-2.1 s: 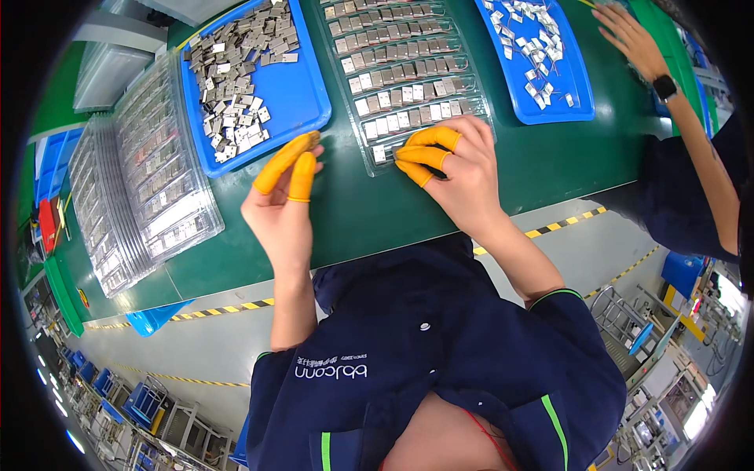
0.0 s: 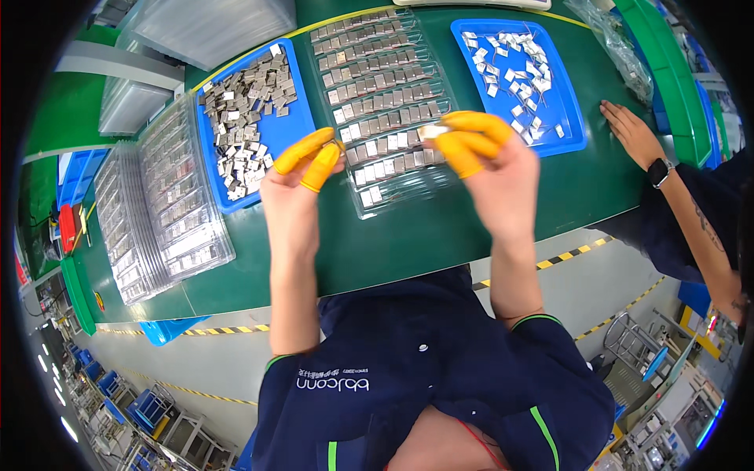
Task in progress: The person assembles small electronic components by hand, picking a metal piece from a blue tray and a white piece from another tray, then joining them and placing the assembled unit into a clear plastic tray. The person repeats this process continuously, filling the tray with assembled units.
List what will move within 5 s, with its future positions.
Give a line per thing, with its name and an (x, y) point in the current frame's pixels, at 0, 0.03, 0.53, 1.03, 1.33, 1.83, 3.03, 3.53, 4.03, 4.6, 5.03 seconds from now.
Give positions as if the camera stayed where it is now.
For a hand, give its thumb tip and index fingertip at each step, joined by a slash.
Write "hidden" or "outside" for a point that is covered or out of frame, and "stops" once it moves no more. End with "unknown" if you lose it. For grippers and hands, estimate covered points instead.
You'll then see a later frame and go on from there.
small metal shell: (338, 144) (341, 146) (378, 170) (405, 246) (391, 236) (388, 194) stops
white wired piece: (432, 132) (416, 137) (392, 167) (412, 248) hidden hidden hidden hidden hidden hidden hidden
small metal shell: hidden hidden hidden hidden hidden hidden (284, 128) (310, 147) (377, 165) (395, 206) (395, 183)
white wired piece: hidden hidden hidden hidden hidden hidden (489, 68) (519, 70) (396, 165) (403, 207) hidden
left hand: (324, 152)/(319, 134) (328, 154)/(323, 136) (370, 185)/(364, 166) (394, 248)/(393, 230) (381, 237)/(381, 223) (254, 181)/(262, 166) (279, 137)/(276, 126) (303, 160)/(297, 138) (365, 176)/(360, 153) (378, 210)/(383, 190) (347, 180)/(344, 155)
right hand: (455, 136)/(456, 116) (435, 144)/(436, 121) (409, 175)/(406, 155) (416, 258)/(408, 233) (399, 238)/(397, 222) (405, 203)/(400, 193) (497, 73)/(502, 65) (528, 74)/(533, 64) (411, 175)/(412, 146) (408, 209)/(397, 192) (419, 196)/(418, 180)

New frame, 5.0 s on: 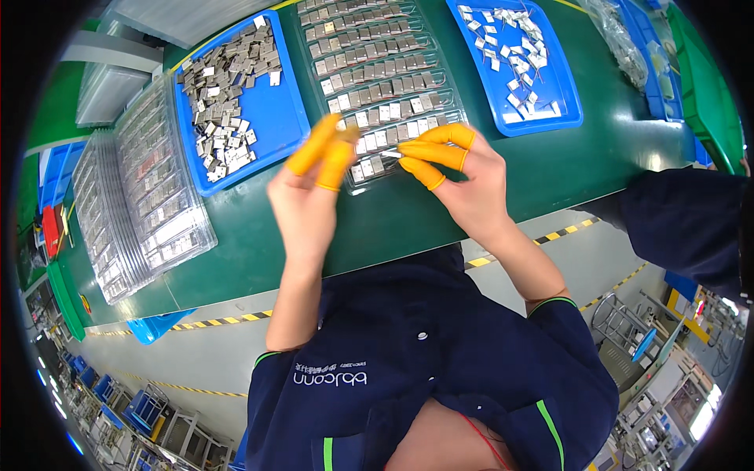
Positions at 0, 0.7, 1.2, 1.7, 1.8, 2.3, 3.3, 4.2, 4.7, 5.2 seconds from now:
small metal shell: (275, 78) (275, 78) (273, 85) (311, 126) (333, 124) (368, 132) (393, 172) (400, 159) stops
white wired piece: hidden hidden (490, 40) (473, 53) (421, 85) (385, 129) (402, 171) hidden hidden hidden
left hand: (338, 151)/(335, 126) (274, 88)/(259, 77) (268, 95)/(257, 83) (308, 141)/(298, 119) (329, 139)/(319, 114) (356, 148)/(349, 122) (377, 177)/(381, 155) (295, 165)/(285, 141) (259, 105)/(250, 84) (271, 93)/(261, 81)
right hand: (415, 169)/(415, 152) (442, 136)/(443, 122) (503, 46)/(506, 37) (483, 64)/(488, 47) (439, 91)/(440, 74) (406, 135)/(399, 114) (405, 166)/(397, 152) (422, 174)/(416, 160) (512, 77)/(529, 53) (522, 78)/(526, 65)

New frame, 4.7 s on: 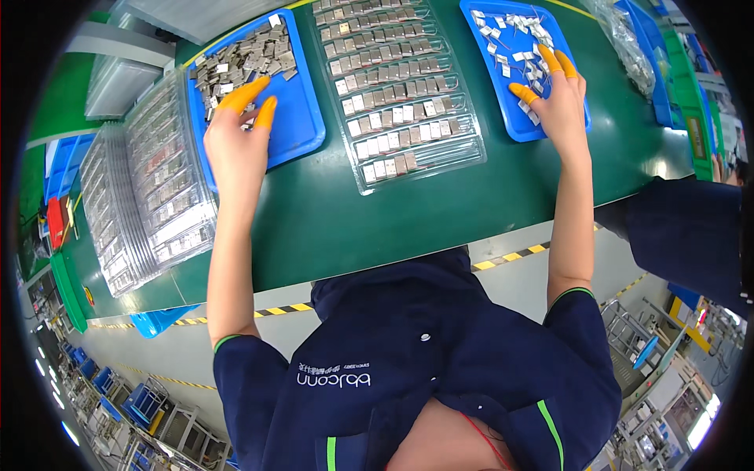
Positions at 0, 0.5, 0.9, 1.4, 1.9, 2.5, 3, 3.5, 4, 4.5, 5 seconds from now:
small metal shell: hidden (292, 78) (293, 76) (320, 122) (357, 130) (387, 128) (414, 133) (435, 196) (416, 175) (419, 157) (420, 158)
white wired piece: hidden (520, 66) (535, 65) (533, 78) (571, 69) (505, 82) (431, 134) (443, 195) hidden hidden hidden
left hand: (273, 103)/(265, 82) (284, 92)/(274, 80) (287, 89)/(279, 74) (315, 128)/(315, 113) (349, 145)/(346, 124) (382, 143)/(374, 119) (408, 156)/(402, 131) (420, 207)/(419, 187) (387, 181)/(384, 160) (243, 160)/(255, 144) (283, 89)/(274, 78)
right hand: (521, 82)/(538, 59) (531, 83)/(535, 71) (540, 73)/(541, 67) (547, 81)/(544, 75) (574, 83)/(578, 70) (507, 99)/(507, 76) (442, 138)/(443, 121) (444, 209)/(435, 176) (440, 190)/(440, 171) (442, 167)/(436, 155) (525, 104)/(532, 88)

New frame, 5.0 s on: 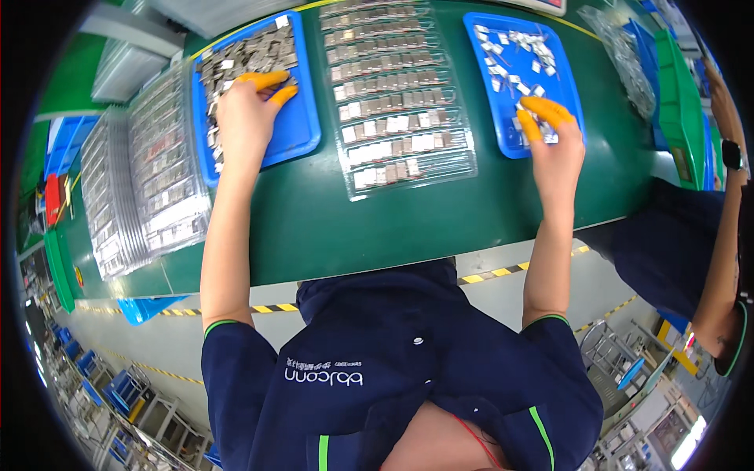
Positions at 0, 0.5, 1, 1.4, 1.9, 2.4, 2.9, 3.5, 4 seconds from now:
small metal shell: (291, 81) (279, 78) (366, 128) (387, 152) (392, 148) (418, 219) (425, 166) stops
white wired piece: hidden (520, 102) (478, 99) (464, 103) (408, 148) (423, 222) hidden hidden hidden
left hand: (284, 89)/(277, 77) (273, 87)/(273, 77) (354, 138)/(348, 114) (374, 165)/(374, 142) (386, 163)/(376, 137) (404, 223)/(405, 202) (351, 170)/(348, 144) (267, 97)/(253, 77) (285, 83)/(277, 73)
right hand: (521, 121)/(529, 106) (530, 108)/(538, 98) (487, 112)/(490, 81) (468, 120)/(469, 96) (422, 151)/(424, 140) (423, 230)/(412, 200) (438, 178)/(440, 163) (520, 126)/(529, 118) (536, 120)/(541, 108)

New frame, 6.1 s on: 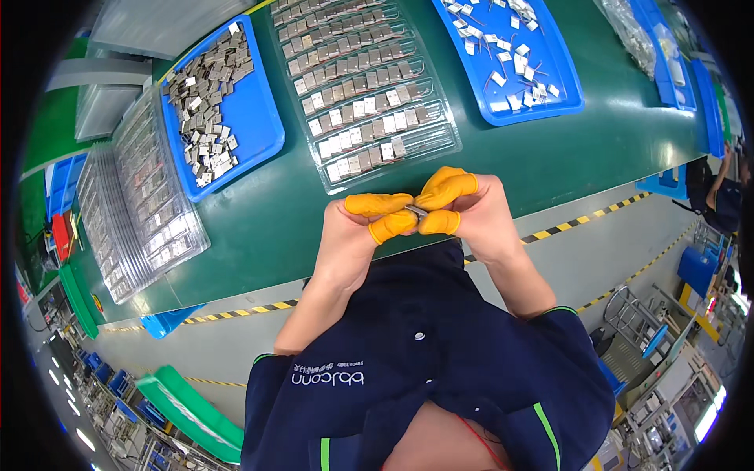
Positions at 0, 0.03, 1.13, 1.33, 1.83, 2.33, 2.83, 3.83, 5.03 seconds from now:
small metal shell: (415, 212) (415, 211) (411, 143) stops
small metal shell: hidden hidden hidden hidden hidden (254, 73) (242, 97) (382, 137) (406, 202)
white wired piece: hidden hidden hidden hidden hidden (497, 82) (493, 65) (396, 124) hidden
left hand: (405, 223)/(406, 200) (405, 221)/(407, 199) (405, 203)/(389, 160) (335, 172)/(316, 132) (244, 85)/(232, 70) (252, 76)/(239, 77) (238, 106)/(231, 90) (376, 149)/(366, 123) (392, 208)/(395, 187)
right hand: (424, 230)/(425, 206) (423, 226)/(424, 204) (436, 148)/(435, 130) (502, 89)/(509, 78) (508, 87)/(514, 72) (497, 89)/(502, 75) (497, 77)/(502, 62) (418, 133)/(414, 111) (413, 210)/(414, 194)

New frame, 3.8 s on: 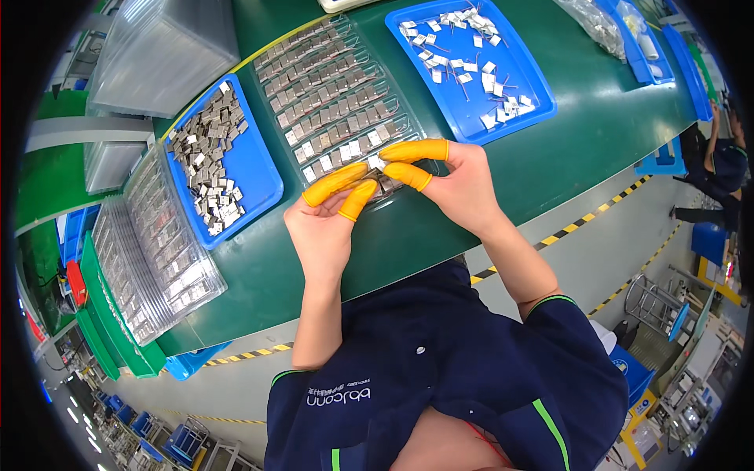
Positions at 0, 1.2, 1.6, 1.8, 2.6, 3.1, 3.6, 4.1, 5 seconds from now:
small metal shell: (370, 174) (399, 231) (408, 174) (408, 175) (411, 172) (411, 172) (411, 172) (411, 172) hidden
small metal shell: hidden hidden hidden hidden hidden hidden hidden (232, 147) (362, 190)
white wired piece: hidden hidden hidden hidden hidden hidden hidden (470, 66) (377, 182)
left hand: (364, 187)/(352, 165) (386, 239)/(386, 219) (320, 217)/(315, 200) (286, 218)/(281, 201) (230, 147)/(218, 147) (230, 158)/(217, 156) (240, 155)/(224, 148) (228, 155)/(223, 145) (356, 205)/(346, 184)
right hand: (398, 168)/(392, 148) (405, 238)/(404, 224) (434, 185)/(424, 175) (433, 179)/(423, 168) (482, 85)/(491, 80) (481, 80)/(484, 68) (483, 88)/(485, 75) (477, 81)/(481, 69) (393, 186)/(393, 170)

